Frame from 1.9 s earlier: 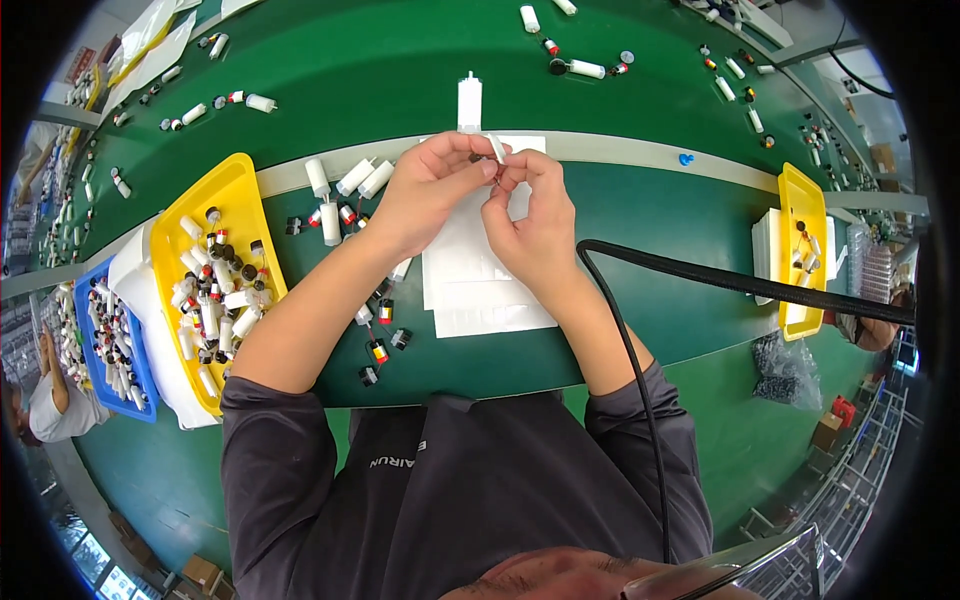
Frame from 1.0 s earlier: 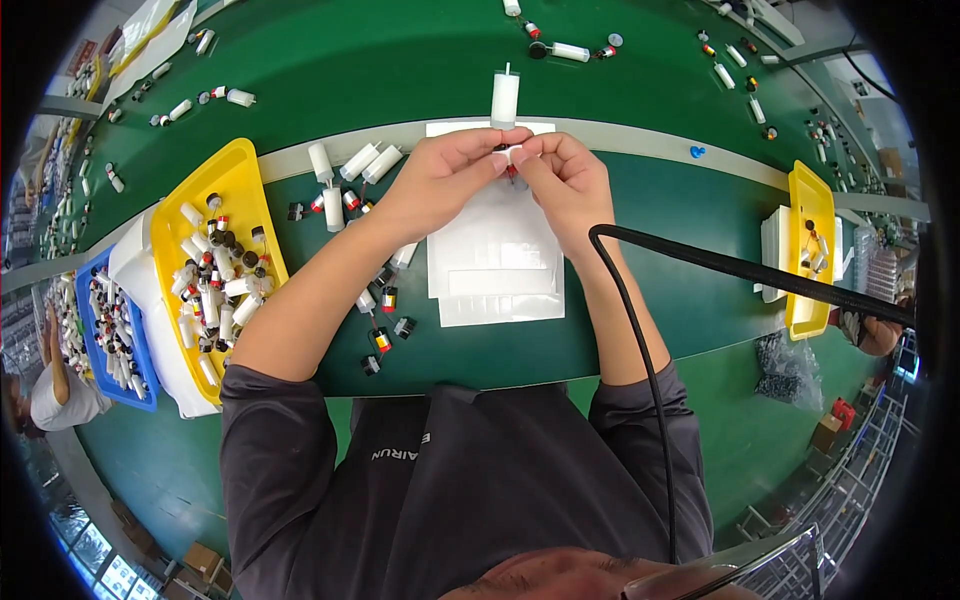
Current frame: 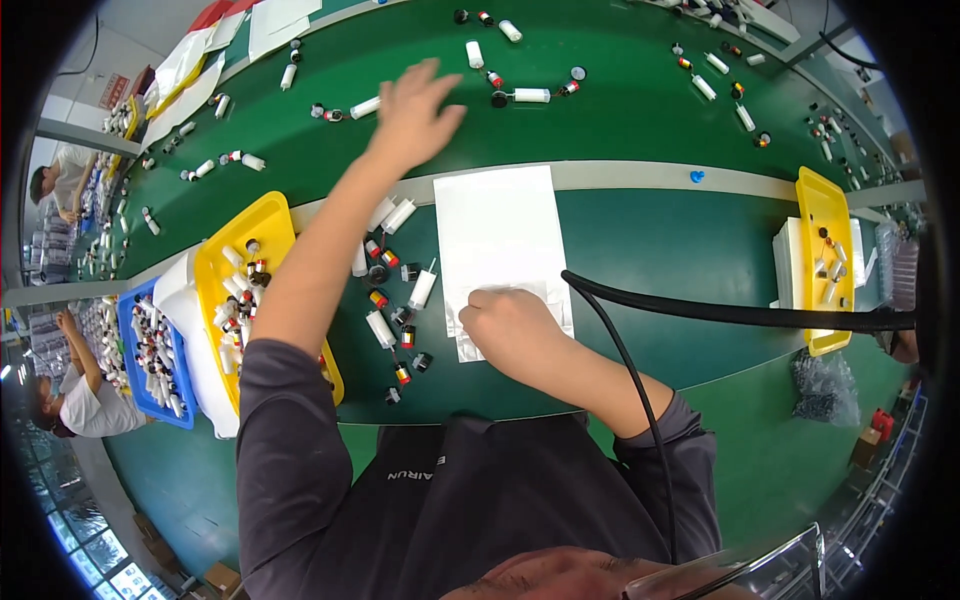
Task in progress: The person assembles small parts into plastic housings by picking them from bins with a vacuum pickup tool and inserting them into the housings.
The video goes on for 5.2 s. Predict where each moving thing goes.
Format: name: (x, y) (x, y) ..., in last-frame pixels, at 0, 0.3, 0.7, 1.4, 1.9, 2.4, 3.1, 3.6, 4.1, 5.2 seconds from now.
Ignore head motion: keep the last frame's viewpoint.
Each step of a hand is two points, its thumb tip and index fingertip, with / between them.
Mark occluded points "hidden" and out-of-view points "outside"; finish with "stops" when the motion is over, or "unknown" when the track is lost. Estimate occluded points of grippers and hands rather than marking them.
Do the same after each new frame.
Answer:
white cylinder assembly with wired coil and cap: (537, 94) (529, 90) (465, 178) (416, 177) (445, 162) (427, 175) (457, 185) (448, 189) (431, 145) (346, 110)
white cylinder assembly with wired coil and cap: (478, 61) (478, 61) (478, 61) (478, 61) (478, 61) (478, 61) (478, 61) (478, 61) (478, 61) (468, 161)
small white adhesive strip: hidden hidden hidden (512, 170) (532, 170) (510, 183) (508, 215) (512, 206) hidden hidden
left hand: (452, 107)/(447, 75) (528, 101)/(517, 81) (451, 136)/(488, 148) (437, 151)/(479, 134) (498, 200)/(510, 180) (501, 200)/(508, 185) (511, 231)/(520, 202) (504, 213)/(521, 188) (481, 154)/(482, 136) (476, 153)/(506, 159)
right hand: (475, 332)/(479, 325) (492, 334)/(483, 325) (484, 335)/(494, 323) (492, 230)/(519, 186) (518, 214)/(542, 182) (512, 223)/(519, 197) (520, 211)/(524, 216) (525, 192)/(525, 197) (518, 252)/(523, 242) (492, 324)/(488, 312)

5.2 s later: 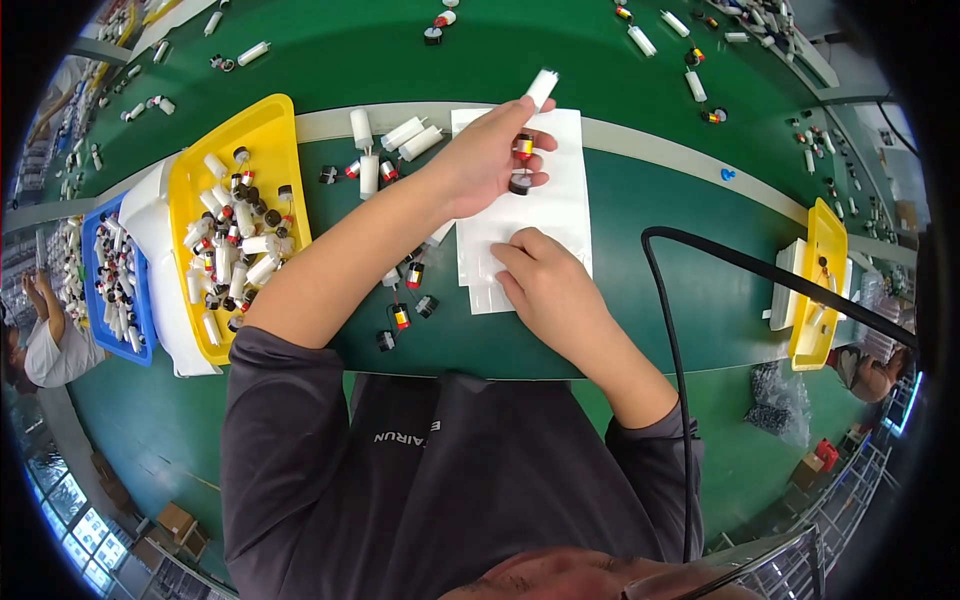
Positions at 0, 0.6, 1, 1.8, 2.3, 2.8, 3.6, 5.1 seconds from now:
white cylinder assembly with wired coil and cap: (537, 97) (521, 91) (528, 76) (564, 78) (573, 89) (581, 104) (568, 95) (355, 9)
white cylinder assembly with wired coil and cap: (698, 90) (698, 90) (698, 90) (698, 90) (698, 90) (698, 90) (698, 90) (618, 46)
small white adhesive strip: hidden hidden hidden hidden (589, 141) (562, 159) (553, 147) hidden
left hand: (526, 93)/(552, 108) (506, 91)/(541, 110) (490, 77)/(537, 96) (548, 130)/(564, 110) (559, 153)/(574, 125) (565, 179)/(584, 137) (554, 155)/(577, 127) (564, 26)/(576, 56)
right hand: (509, 278)/(507, 264) (569, 206)/(576, 203) (538, 166)/(551, 143) (557, 162)/(564, 156) (590, 157)/(619, 143) (576, 159)/(599, 139) (574, 171)/(568, 148) (569, 242)/(598, 217)

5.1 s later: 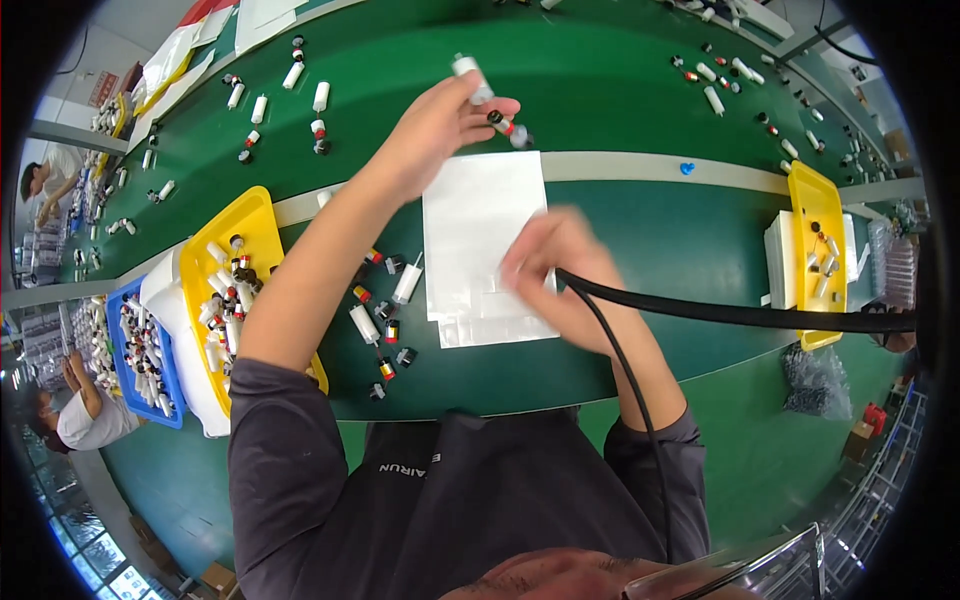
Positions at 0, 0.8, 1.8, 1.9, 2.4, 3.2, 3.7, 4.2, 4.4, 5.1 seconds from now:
white cylinder assembly with wired coil and cap: (477, 87) (470, 156) (430, 154) (431, 154) (450, 161) (456, 170) (466, 170) (477, 169) (476, 163) (356, 91)
small white adhesive strip: hidden (544, 135) (508, 164) (510, 166) (519, 194) (499, 208) (499, 205) (500, 203) (501, 197) hidden
left hand: (464, 75)/(489, 97) (496, 191)/(518, 170) (490, 188)/(498, 164) (491, 190)/(499, 165) (498, 210)/(514, 176) (510, 220)/(518, 187) (507, 222)/(520, 188) (495, 204)/(515, 184) (490, 202)/(507, 175) (547, 97)/(554, 82)
right hand: (512, 278)/(532, 249) (518, 190)/(549, 145) (499, 212)/(518, 177) (502, 210)/(518, 181) (540, 186)/(537, 194) (513, 199)/(510, 204) (509, 199)/(514, 199) (520, 187)/(529, 175) (525, 190)/(532, 178) (503, 314)/(495, 300)

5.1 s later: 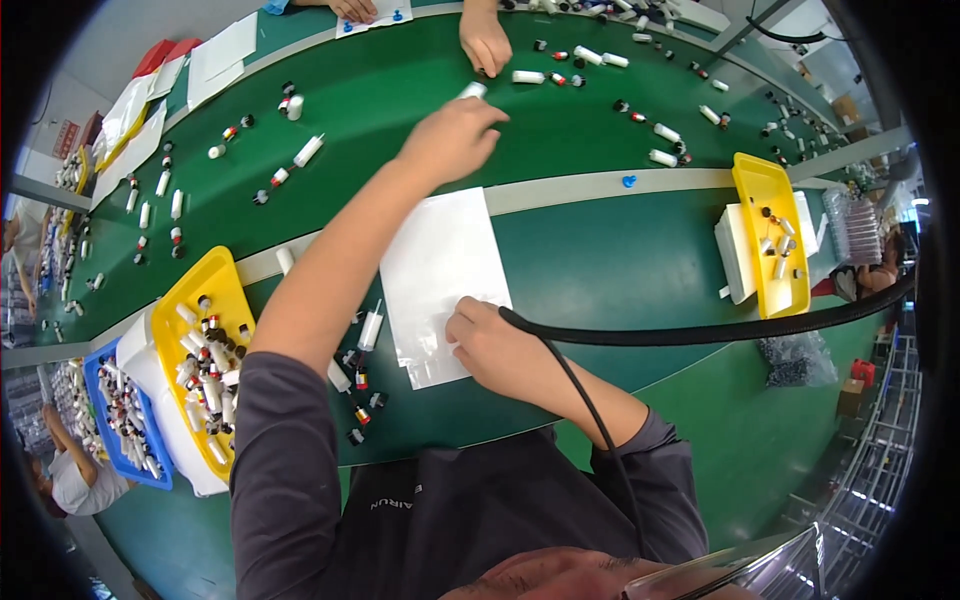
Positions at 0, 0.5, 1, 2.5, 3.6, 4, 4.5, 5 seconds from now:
white cylinder assembly with wired coil and cap: (535, 76) (534, 66) (414, 205) (470, 182) (473, 168) (441, 154) (395, 137) (395, 137)
white cylinder assembly with wired coil and cap: (666, 157) (666, 157) (666, 157) (666, 157) (666, 157) (666, 157) (607, 130) (480, 186)
small white adhesive strip: hidden hidden (476, 178) (494, 228) hidden hidden hidden hidden
left hand: (487, 133)/(494, 117) (530, 69)/(520, 60) (386, 182)/(426, 194) (491, 234)/(498, 198) (472, 202)/(480, 181) (426, 146)/(414, 131) (603, 129)/(600, 130) (447, 163)/(486, 170)
right hand: (464, 349)/(455, 336) (473, 351)/(475, 345) (464, 269)/(491, 201) (511, 222)/(509, 225) (515, 251)/(525, 245) (518, 332)/(514, 322) (545, 336)/(546, 326) (505, 248)/(529, 208)

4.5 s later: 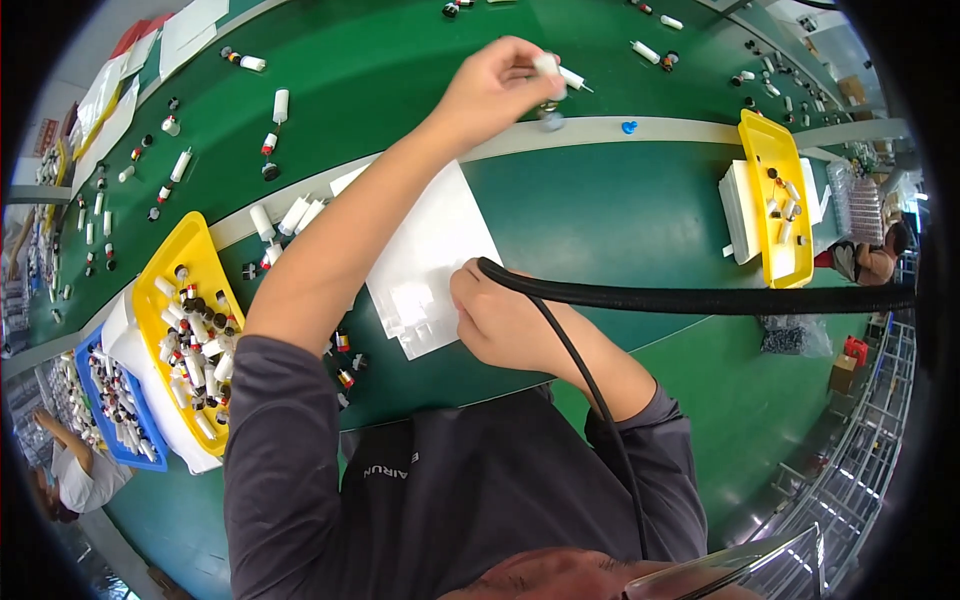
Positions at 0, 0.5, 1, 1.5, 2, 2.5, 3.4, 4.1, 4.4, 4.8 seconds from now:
white cylinder assembly with wired coil and cap: (547, 72) (371, 156) (392, 141) (383, 149) (405, 157) (413, 158) (354, 106) (284, 97) stops
white cylinder assembly with wired coil and cap: (570, 76) (570, 76) (570, 76) (570, 76) (570, 76) (570, 76) (570, 76) (463, 53) (424, 144) (423, 118)
small white adhesive strip: hidden (414, 164) (455, 152) (442, 158) (456, 185) (459, 187) hidden hidden hidden hidden
left hand: (546, 72)/(546, 72) (355, 128)/(397, 130) (440, 173)/(451, 152) (442, 177)/(444, 147) (450, 196)/(458, 158) (457, 201)/(466, 163) (341, 115)/(338, 95) (459, 82)/(456, 83) (437, 152)/(460, 159) (450, 152)/(463, 120)
right hand: (474, 313)/(475, 302) (421, 217)/(445, 170) (455, 190)/(471, 155) (452, 189)/(459, 164) (469, 179)/(470, 182) (468, 180)/(470, 183) (495, 280)/(483, 262) (501, 282)/(497, 272) (518, 284)/(517, 277) (464, 181)/(485, 143)

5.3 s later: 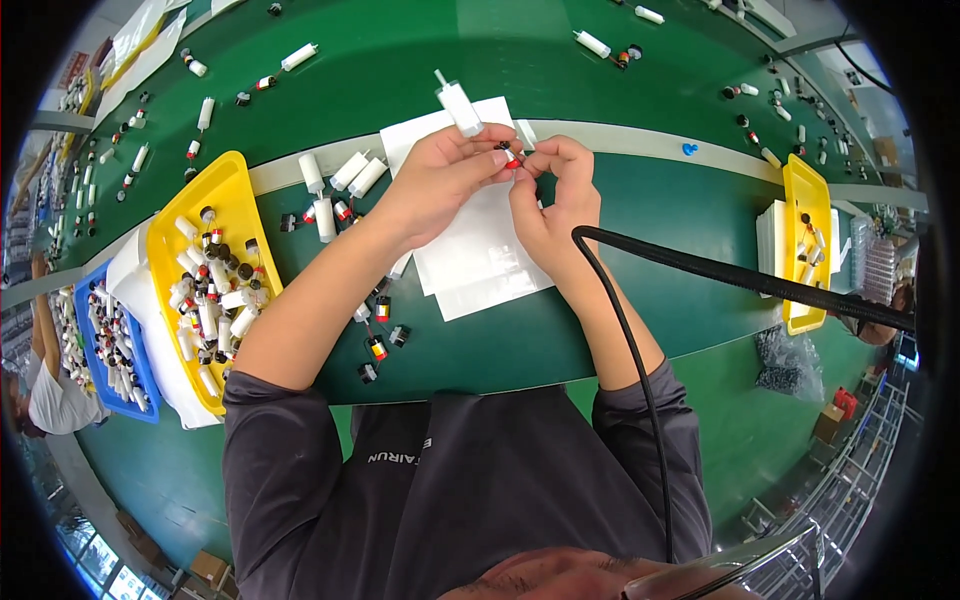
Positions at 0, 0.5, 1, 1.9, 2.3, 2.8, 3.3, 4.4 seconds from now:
white cylinder assembly with wired coil and cap: (463, 117) (461, 124) (476, 130) (460, 120) (462, 126) (456, 133) (446, 152) (283, 68)
small white adhesive strip: (525, 133) (532, 143) (516, 165) (515, 142) (511, 143) (503, 137) (511, 149) hidden
left hand: (499, 154)/(512, 136) (509, 163)/(516, 141) (515, 179)/(524, 150) (501, 142)/(514, 132) (497, 142)/(517, 128) (493, 138)/(515, 115) (503, 154)/(518, 130) (343, 50)/(348, 37)
right hand: (521, 178)/(541, 147) (531, 169)/(547, 152) (530, 161)/(533, 162) (528, 149)/(529, 140) (534, 162)/(526, 137) (528, 164)/(530, 150) (529, 168)/(533, 169) (536, 210)/(535, 200)

